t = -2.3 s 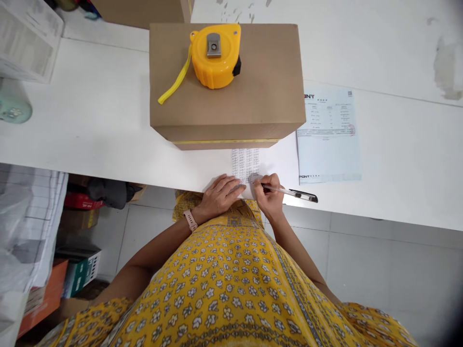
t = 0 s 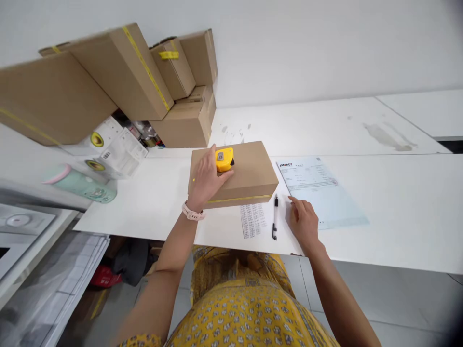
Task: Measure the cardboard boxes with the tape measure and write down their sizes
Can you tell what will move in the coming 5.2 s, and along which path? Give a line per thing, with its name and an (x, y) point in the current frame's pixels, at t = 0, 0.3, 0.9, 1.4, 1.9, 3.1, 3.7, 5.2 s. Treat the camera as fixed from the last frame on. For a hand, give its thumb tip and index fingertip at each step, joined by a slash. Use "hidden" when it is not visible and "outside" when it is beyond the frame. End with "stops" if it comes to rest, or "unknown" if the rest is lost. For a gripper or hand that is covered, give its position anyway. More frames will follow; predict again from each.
yellow tape measure: (224, 159) (228, 163) (228, 180) (169, 164) (177, 166) (241, 215) (246, 228) (234, 217)
cardboard box with yellow tape: (235, 175) (235, 175) (235, 175) (235, 175) (235, 175) (235, 175) (235, 175) (233, 153)
left hand: (230, 169)/(218, 144) (235, 172)/(227, 157) (230, 185)/(229, 172) (172, 161)/(170, 162) (176, 158)/(182, 163) (243, 212)/(249, 207) (245, 216)/(255, 216) (241, 214)/(241, 204)
right hand: (296, 207)/(287, 197) (293, 198)/(287, 191) (253, 172)/(254, 185) (283, 154)/(289, 160) (266, 157)/(270, 164) (229, 141)/(238, 145) (253, 152)/(248, 156) (256, 122)/(250, 127)

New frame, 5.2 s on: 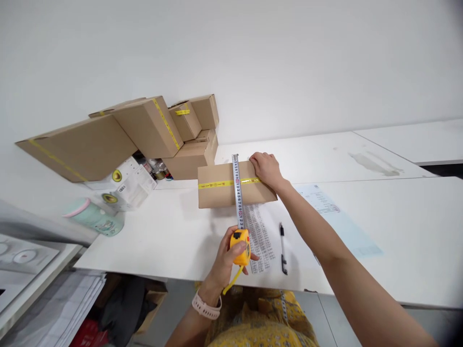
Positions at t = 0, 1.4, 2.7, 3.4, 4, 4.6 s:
yellow tape measure: (240, 247) (236, 258) (233, 256) (224, 196) stops
black and clear pen: (283, 249) (283, 249) (283, 249) (324, 268) (300, 283) (296, 270)
cardboard box with yellow tape: (236, 184) (237, 195) stops
left hand: (247, 242)/(246, 233) (243, 261)/(235, 240) (247, 275)/(225, 235) (254, 264)/(255, 253) (265, 288)/(262, 270) (265, 289)/(262, 271)
right hand: (254, 158)/(250, 162) (245, 178)/(245, 172) (285, 241)/(285, 239) (302, 263)/(299, 254) (269, 261)/(273, 266) (267, 261)/(271, 262)

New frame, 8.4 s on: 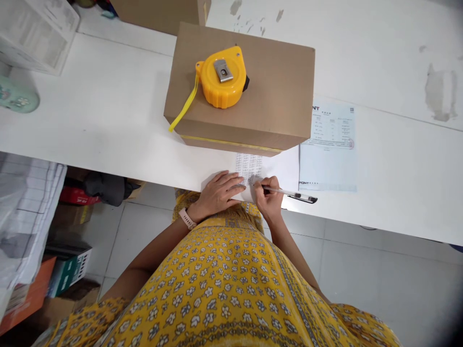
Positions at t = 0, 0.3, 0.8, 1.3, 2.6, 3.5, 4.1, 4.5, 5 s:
yellow tape measure: (223, 78) (223, 78) (223, 78) (223, 78) (223, 78) (266, 195) (171, 145) (107, 44) (132, 54)
black and clear pen: (288, 193) (288, 193) (288, 194) (288, 194) (286, 177) (276, 180) stops
left hand: (243, 201)/(244, 188) (243, 201)/(244, 188) (244, 201)/(244, 189) (243, 201)/(244, 188) (245, 200)/(246, 190) (272, 214)/(288, 167) (189, 160)/(190, 112) (127, 43)/(140, 37) (149, 43)/(164, 43)
right hand: (256, 183)/(261, 190) (256, 183)/(262, 191) (257, 183)/(262, 190) (257, 183)/(262, 190) (293, 168)/(283, 158) (306, 187)/(288, 174) (332, 154)/(328, 155) (323, 80)/(325, 84) (304, 78)/(297, 90)

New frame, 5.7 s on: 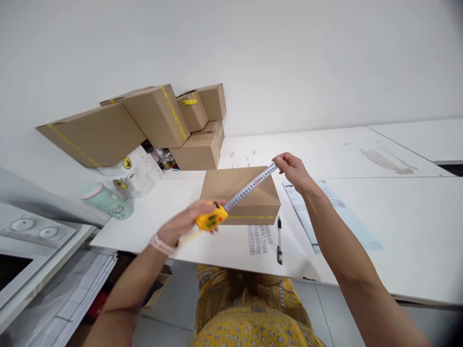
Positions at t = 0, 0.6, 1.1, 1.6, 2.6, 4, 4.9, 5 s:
yellow tape measure: (212, 217) (247, 235) (223, 239) (196, 218) (237, 230) (229, 255) (256, 280) (257, 277)
cardboard box with yellow tape: (239, 196) (239, 196) (239, 196) (242, 193) (240, 177) (239, 194) stops
left hand: (219, 208)/(228, 205) (245, 215)/(253, 218) (224, 227)/(225, 219) (199, 211)/(198, 205) (244, 222)/(242, 219) (233, 254)/(235, 237) (269, 301)/(255, 245) (268, 298)/(254, 243)
right hand: (273, 161)/(272, 165) (239, 169)/(245, 169) (264, 153)/(263, 159) (274, 190)/(273, 178) (263, 159)/(251, 152) (251, 198)/(252, 185) (264, 256)/(256, 250) (271, 251)/(265, 244)

